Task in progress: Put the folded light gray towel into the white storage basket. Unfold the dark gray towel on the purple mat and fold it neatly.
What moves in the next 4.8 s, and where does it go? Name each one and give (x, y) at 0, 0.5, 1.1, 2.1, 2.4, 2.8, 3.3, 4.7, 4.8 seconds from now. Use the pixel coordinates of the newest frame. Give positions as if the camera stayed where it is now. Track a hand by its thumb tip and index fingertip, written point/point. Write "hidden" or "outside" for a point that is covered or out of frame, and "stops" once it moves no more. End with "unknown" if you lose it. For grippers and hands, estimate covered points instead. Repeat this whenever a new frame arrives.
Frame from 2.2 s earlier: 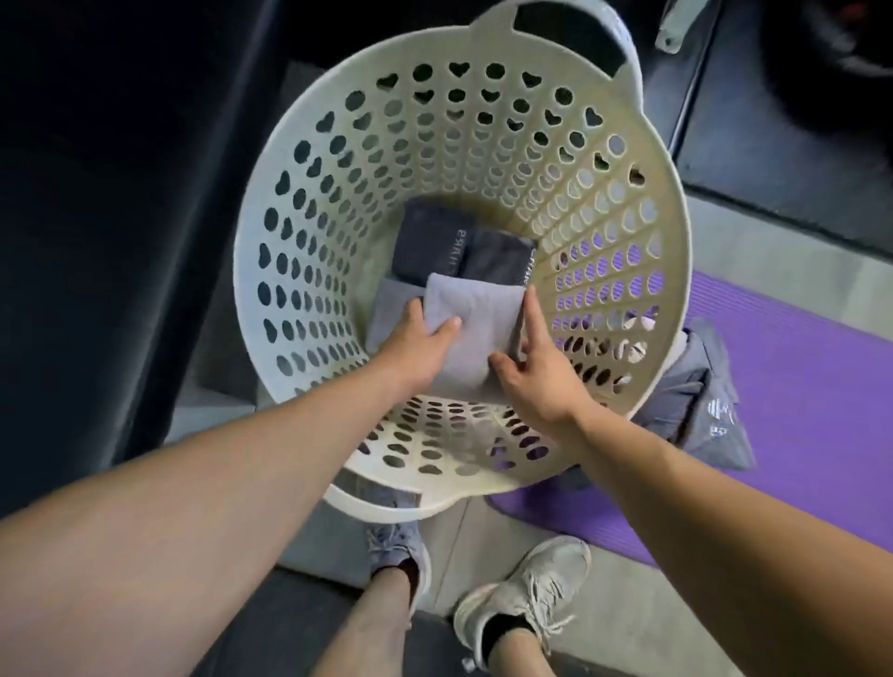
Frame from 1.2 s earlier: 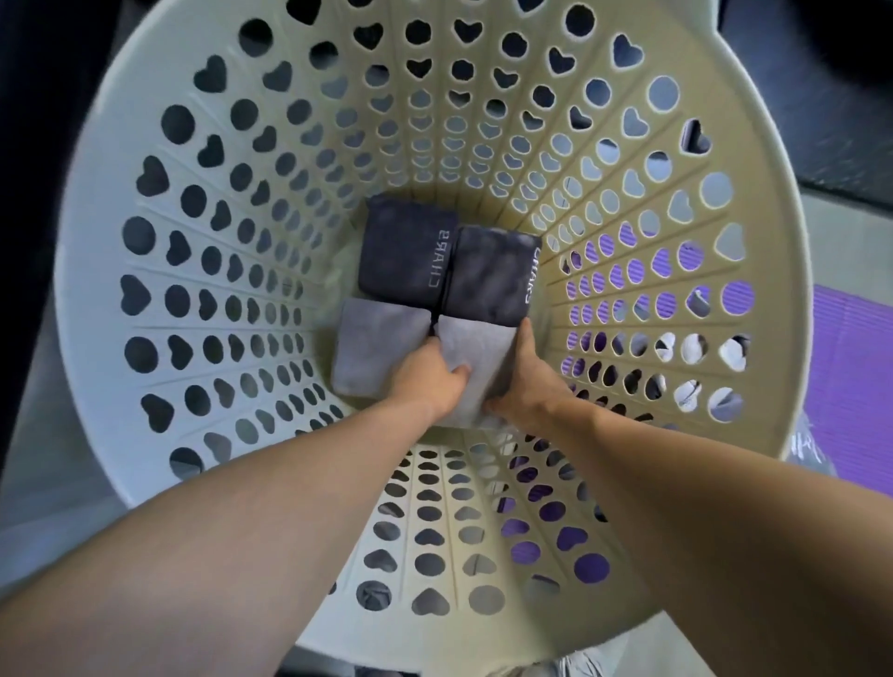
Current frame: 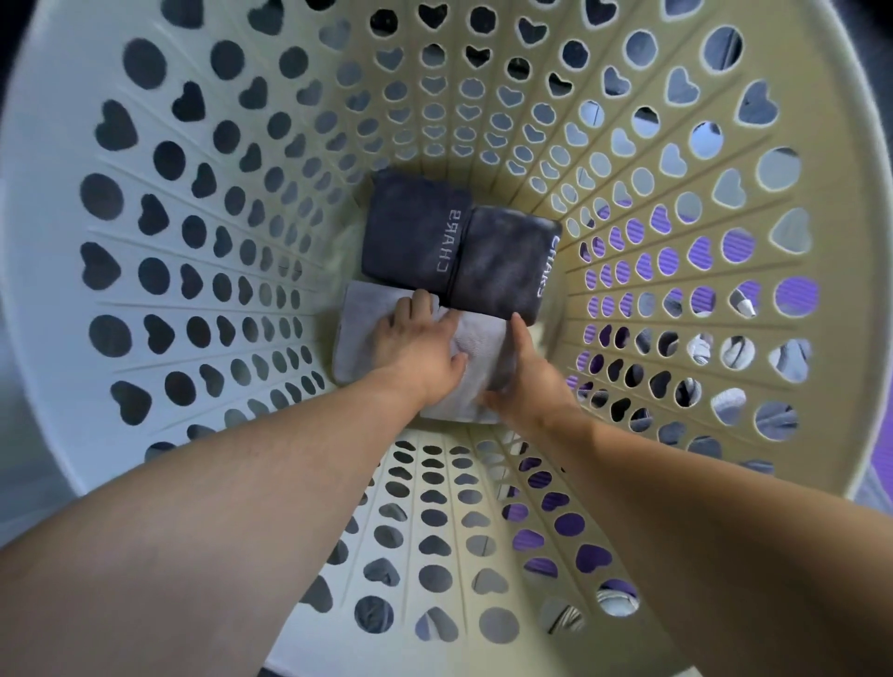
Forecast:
folded light gray towel: (469, 366) (471, 365) (499, 386) (499, 386) (499, 386) (499, 386) (499, 386) hidden hidden
dark gray towel with white logo: (862, 453) (862, 453) (862, 453) (821, 444) (832, 451) outside hidden outside outside
left hand: (466, 348)/(452, 311) (455, 351)/(442, 316) (645, 326)/(602, 272) (765, 463)/(708, 414) (781, 468)/(739, 468) outside outside outside outside
right hand: (488, 392)/(520, 311) (518, 368)/(526, 310) (839, 566)/(825, 469) (783, 506)/(824, 418) (793, 478)/(798, 448) outside outside outside outside

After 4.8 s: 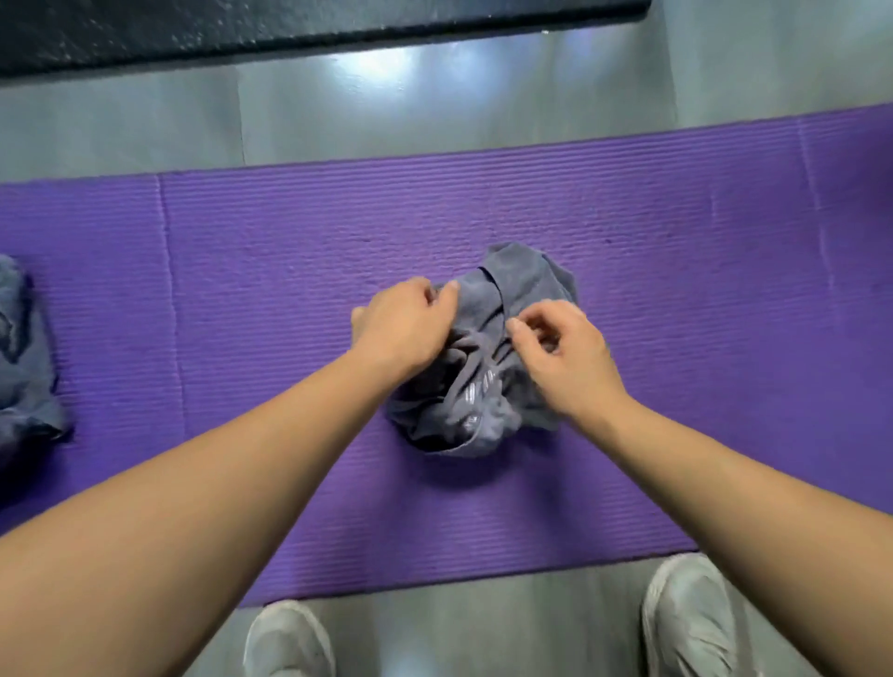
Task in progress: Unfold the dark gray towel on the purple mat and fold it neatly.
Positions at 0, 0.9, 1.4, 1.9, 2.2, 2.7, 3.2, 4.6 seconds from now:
dark gray towel with white logo: (481, 356) (504, 363) (600, 387) (660, 380) (689, 378) (683, 342) (667, 337) (723, 337)
left hand: (451, 279)/(426, 318) (611, 251)/(570, 251) (738, 257)/(695, 259) (849, 272)/(786, 277) (828, 288)/(778, 296) (747, 221)/(747, 219) (830, 193)/(772, 183) (856, 154)/(834, 148)
right hand: (510, 325)/(514, 332) (601, 245)/(615, 257) (823, 238)/(836, 260) outside/(856, 311) (854, 305)/(841, 321) outside outside/(888, 331) outside

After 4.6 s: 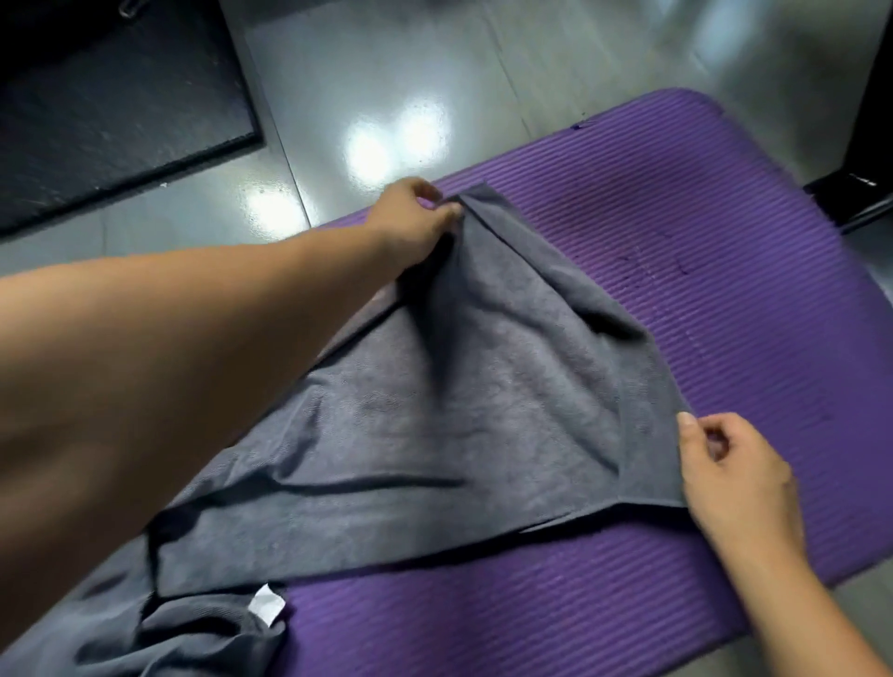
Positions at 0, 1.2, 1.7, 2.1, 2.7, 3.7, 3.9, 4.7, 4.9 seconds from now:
dark gray towel with white logo: (384, 447) (270, 486) outside (13, 601) outside outside outside outside outside
left hand: (459, 206)/(447, 206) outside outside outside outside outside outside outside outside
right hand: (684, 412)/(693, 442) (331, 333)/(352, 294) outside outside outside outside outside outside outside

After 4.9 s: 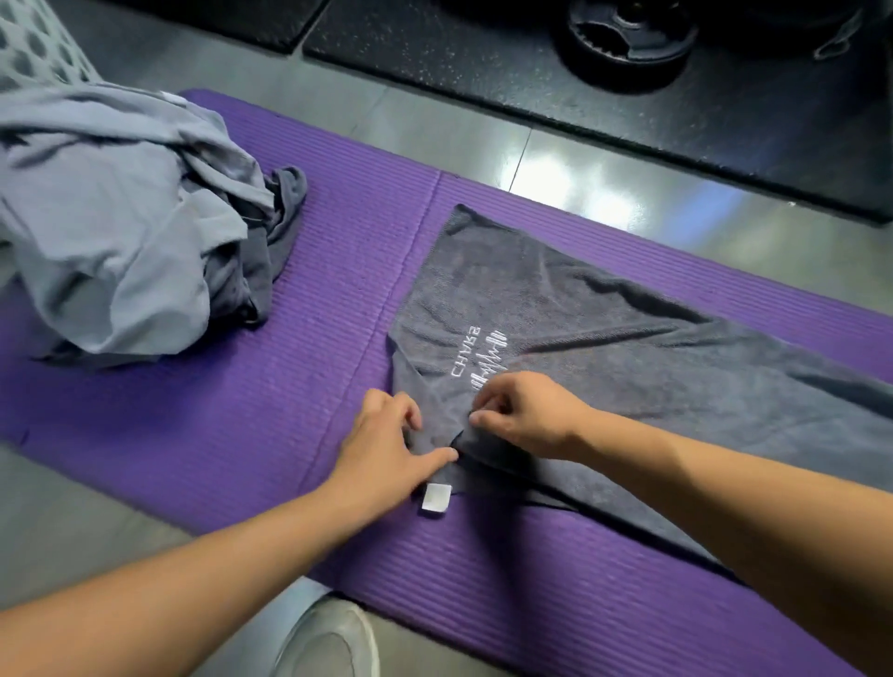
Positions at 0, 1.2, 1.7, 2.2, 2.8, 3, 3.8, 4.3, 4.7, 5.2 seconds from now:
dark gray towel with white logo: (691, 405) (723, 438) (665, 438) (678, 437) (683, 435) (707, 442) (756, 459) (795, 458) (766, 455) (767, 472)
left hand: (457, 456)/(416, 425) (345, 455)/(315, 423) (608, 288)/(613, 276) (605, 270)/(607, 261) (593, 269)/(590, 247) (714, 336)/(706, 294) (789, 412)/(760, 345) (757, 607)/(747, 597) (742, 590)/(729, 571) (818, 650)/(799, 628)
right hand: (475, 419)/(479, 419) (608, 456)/(588, 437) (798, 367)/(801, 354) (807, 353)/(818, 344) (838, 325)/(838, 324) (886, 350)/outside outside (855, 641)/(857, 630) (864, 622)/(860, 616) outside

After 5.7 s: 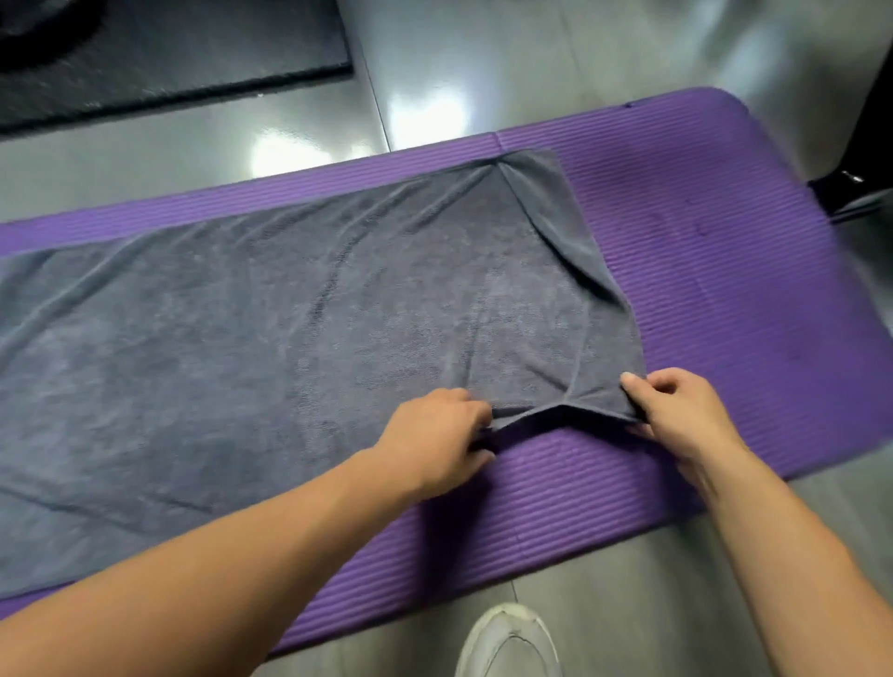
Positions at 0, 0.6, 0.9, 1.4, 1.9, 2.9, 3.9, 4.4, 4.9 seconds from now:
dark gray towel with white logo: (258, 356) (302, 347) (322, 340) (326, 328) (325, 326) (223, 373) (5, 455) outside outside
left hand: (493, 443)/(486, 424) (577, 380)/(579, 368) (625, 361)/(612, 357) (595, 328)/(577, 325) (561, 353)/(548, 356) (38, 362)/(35, 364) outside outside outside
right hand: (616, 378)/(630, 395) (640, 404)/(648, 389) (647, 404)/(651, 390) (639, 405)/(637, 393) (608, 397)/(620, 394) (315, 434)/(329, 433) outside outside outside

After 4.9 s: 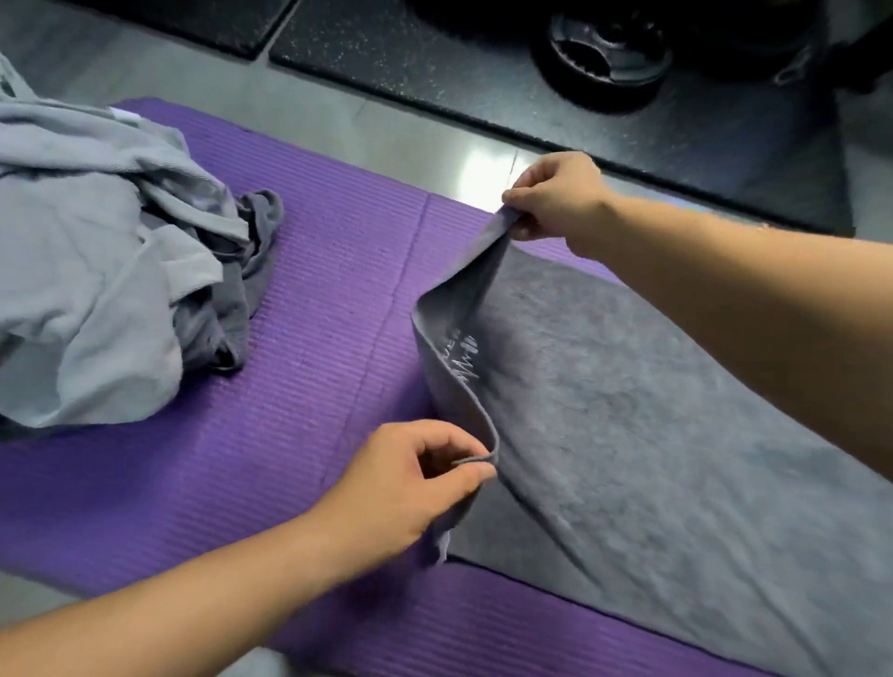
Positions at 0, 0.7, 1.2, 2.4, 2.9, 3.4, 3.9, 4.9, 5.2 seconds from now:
dark gray towel with white logo: (670, 468) (883, 520) outside (823, 529) (812, 519) (865, 526) (870, 522) outside (884, 552)
left hand: (489, 470)/(492, 470) outside outside (762, 357)/(767, 331) (750, 328)/(739, 314) (726, 514)/(695, 502) (729, 564)/(693, 572) (718, 608)/(701, 599) (712, 607)/(695, 599)
right hand: (508, 203)/(518, 202) outside outside outside outside outside outside (824, 400)/(808, 396) (733, 337)/(734, 332)

